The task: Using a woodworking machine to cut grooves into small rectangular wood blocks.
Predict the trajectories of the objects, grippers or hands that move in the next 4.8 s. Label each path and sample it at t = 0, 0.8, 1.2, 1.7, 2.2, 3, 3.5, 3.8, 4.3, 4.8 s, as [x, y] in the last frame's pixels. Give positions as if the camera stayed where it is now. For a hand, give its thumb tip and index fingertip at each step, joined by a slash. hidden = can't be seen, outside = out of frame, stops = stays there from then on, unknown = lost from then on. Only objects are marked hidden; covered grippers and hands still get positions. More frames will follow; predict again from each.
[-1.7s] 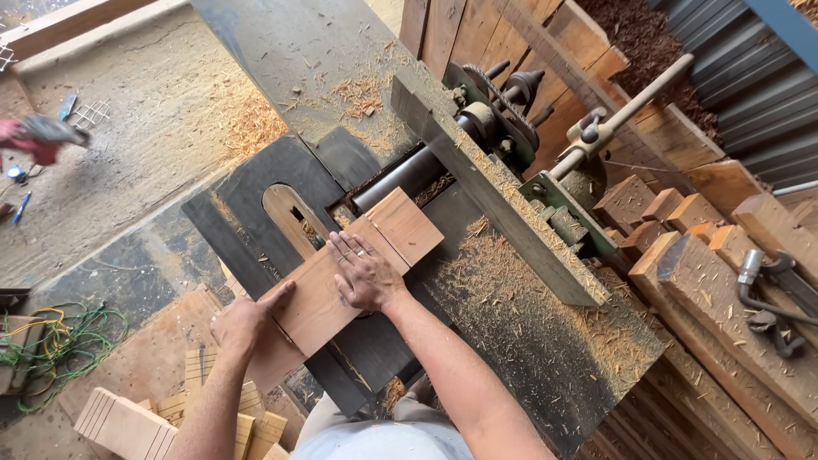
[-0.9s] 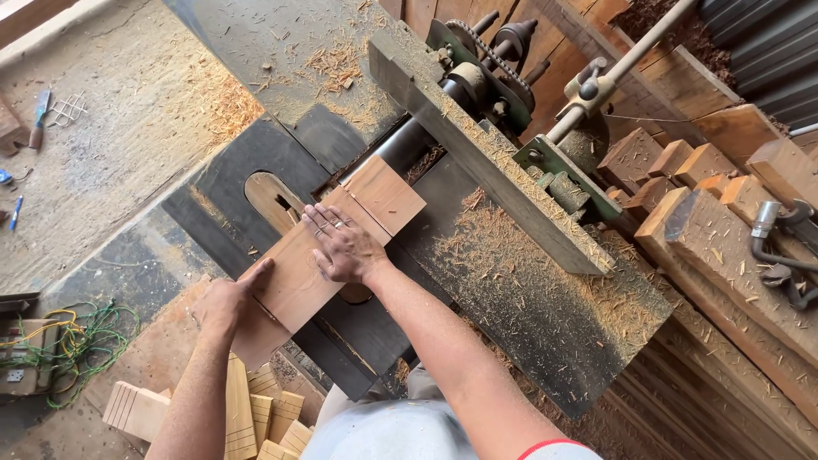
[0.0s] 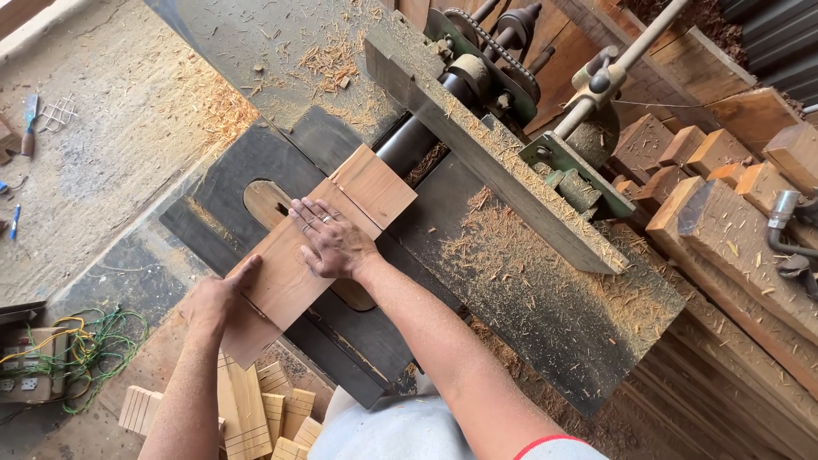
reddish-brown grooved wood block: [311, 256] [311, 242] [308, 238] [298, 232] [276, 248] [334, 353] [336, 335] [344, 325] [338, 306] [336, 302]
left hand: [257, 263]/[230, 297] [252, 256]/[227, 289] [247, 250]/[224, 283] [241, 245]/[217, 277] [229, 290]/[221, 318] [262, 346]/[242, 330] [267, 305]/[251, 326] [261, 318]/[245, 322] [272, 316]/[255, 320] [278, 310]/[261, 321]
right hand: [302, 248]/[294, 207] [297, 241]/[288, 197] [292, 234]/[282, 191] [283, 229]/[273, 183] [258, 243]/[253, 203] [353, 347]/[354, 336] [359, 321]/[339, 293] [350, 307]/[345, 274] [334, 300]/[332, 258] [333, 296]/[330, 253]

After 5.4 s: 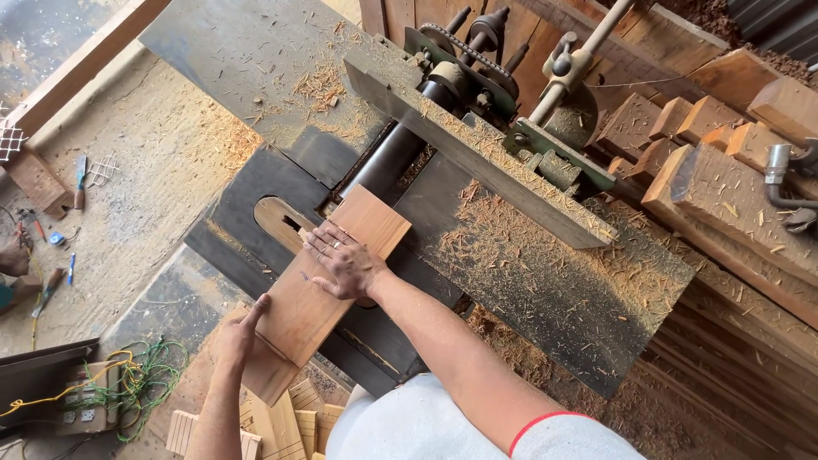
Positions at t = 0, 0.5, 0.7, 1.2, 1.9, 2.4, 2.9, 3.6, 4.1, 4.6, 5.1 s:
reddish-brown grooved wood block: [322, 294] [321, 291] [318, 287] [313, 284] [310, 282] [312, 284] [308, 279] [307, 275] [301, 273] [305, 291] [327, 334]
left hand: [265, 300]/[258, 333] [262, 297]/[258, 328] [260, 296]/[254, 321] [256, 294]/[246, 310] [251, 290]/[240, 320] [253, 291]/[245, 322] [250, 290]/[245, 316] [249, 287]/[244, 315] [244, 286]/[241, 317] [247, 313]/[244, 352] [286, 365]/[276, 392]
right hand: [311, 282]/[309, 241] [310, 280]/[307, 239] [309, 277]/[306, 237] [305, 273]/[298, 234] [301, 270]/[295, 230] [302, 272]/[295, 232] [300, 266]/[290, 228] [301, 259]/[287, 224] [295, 257]/[280, 219] [294, 275]/[278, 238] [355, 342]/[342, 310]

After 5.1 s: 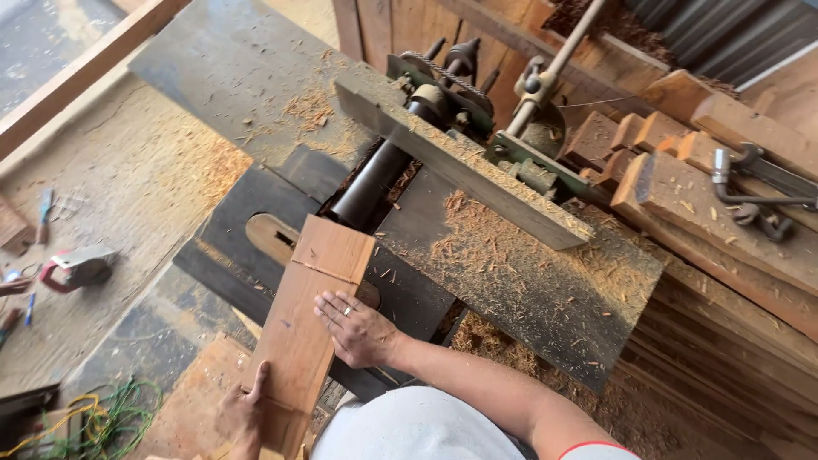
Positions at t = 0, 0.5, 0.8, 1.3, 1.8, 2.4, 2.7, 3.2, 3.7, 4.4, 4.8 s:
reddish-brown grooved wood block: [307, 332] [353, 362] [343, 328] [332, 308] [317, 297] [307, 279] [302, 268] [297, 260] [271, 273] [359, 327] [348, 316]
left hand: [266, 367]/[256, 397] [315, 366]/[284, 378] [289, 338]/[271, 346] [288, 325]/[267, 339] [276, 312]/[259, 323] [261, 294]/[248, 311] [254, 284]/[240, 298] [248, 279]/[234, 299] [229, 304]/[221, 332] [314, 353]/[287, 361] [302, 339]/[282, 369]
right hand: [334, 334]/[320, 302] [372, 362]/[364, 327] [351, 321]/[340, 289] [329, 305]/[325, 259] [314, 294]/[312, 244] [301, 275]/[295, 226] [294, 264]/[289, 215] [291, 256]/[280, 209] [266, 269]/[245, 227] [352, 324]/[351, 275] [339, 311]/[337, 262]

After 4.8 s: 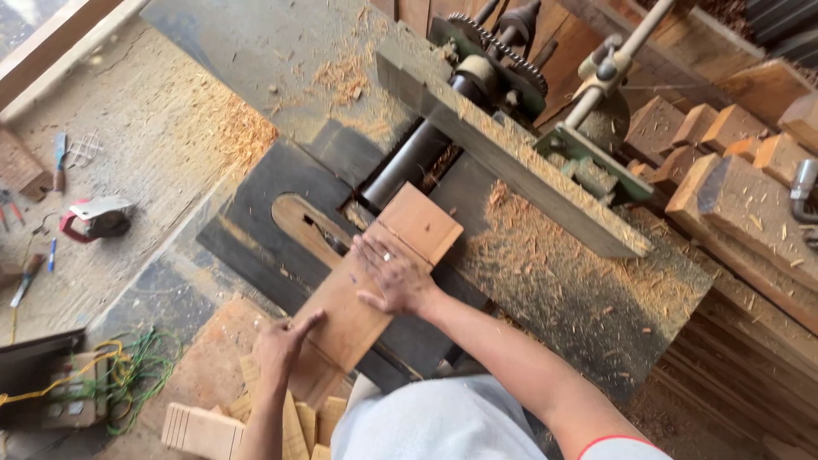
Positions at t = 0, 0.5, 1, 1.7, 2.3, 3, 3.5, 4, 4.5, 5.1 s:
reddish-brown grooved wood block: [367, 294] [343, 274] [312, 226] [342, 267] [346, 272] [342, 266] [338, 258] [334, 250] [332, 247] [327, 243]
left hand: [318, 313]/[297, 339] [308, 317]/[286, 339] [307, 296]/[279, 328] [311, 304]/[278, 333] [296, 289]/[272, 331] [292, 284]/[266, 315] [286, 274]/[261, 312] [282, 267]/[256, 303] [280, 263]/[251, 300] [274, 258]/[250, 294]
right hand: [359, 291]/[358, 240] [344, 278]/[340, 230] [344, 261]/[334, 223] [338, 268]/[333, 223] [335, 269]/[330, 224] [329, 263]/[326, 218] [326, 257]/[323, 212] [323, 250]/[319, 205] [319, 246]/[315, 201] [318, 241]/[310, 194]

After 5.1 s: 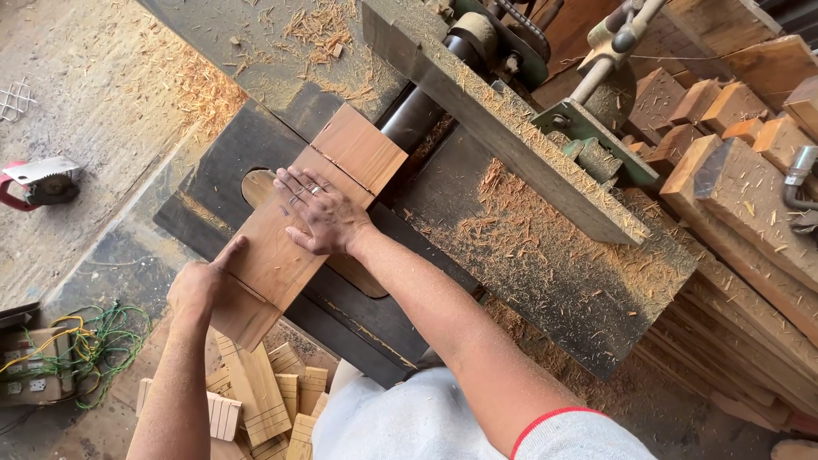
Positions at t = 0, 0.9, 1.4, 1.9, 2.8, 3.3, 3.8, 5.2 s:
reddish-brown grooved wood block: [300, 226] [298, 222] [292, 217] [273, 204] outside outside [249, 277] [249, 277]
left hand: [241, 244]/[216, 281] [238, 239]/[206, 273] [231, 235]/[208, 271] [225, 263]/[217, 286] outside outside [344, 457]/outside [315, 454]/[291, 456]
right hand: [289, 229]/[280, 176] [286, 227]/[275, 171] [275, 226]/[265, 164] [254, 228]/[236, 175] outside [514, 457]/[518, 431] outside unknown

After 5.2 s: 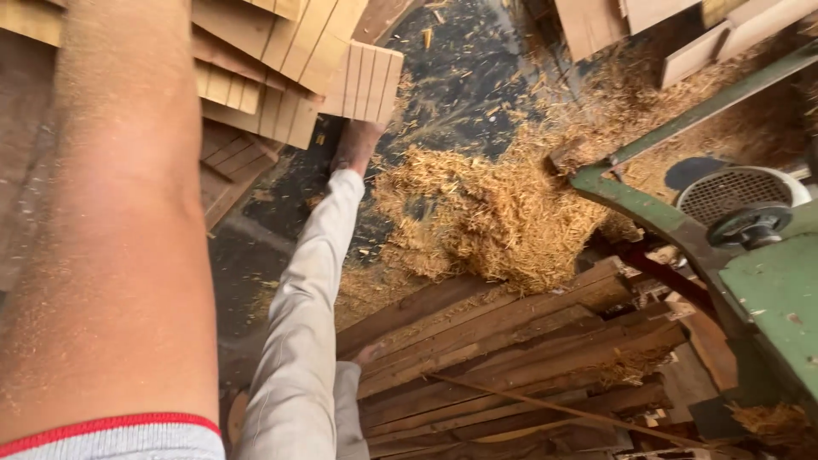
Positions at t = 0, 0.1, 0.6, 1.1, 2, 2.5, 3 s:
yellow grooved wood block: hidden [250, 10] [249, 95] outside outside [691, 415] [634, 228]
left hand: [360, 103]/[369, 56] [363, 112]/[374, 72] [291, 113]/[312, 95] outside outside unknown

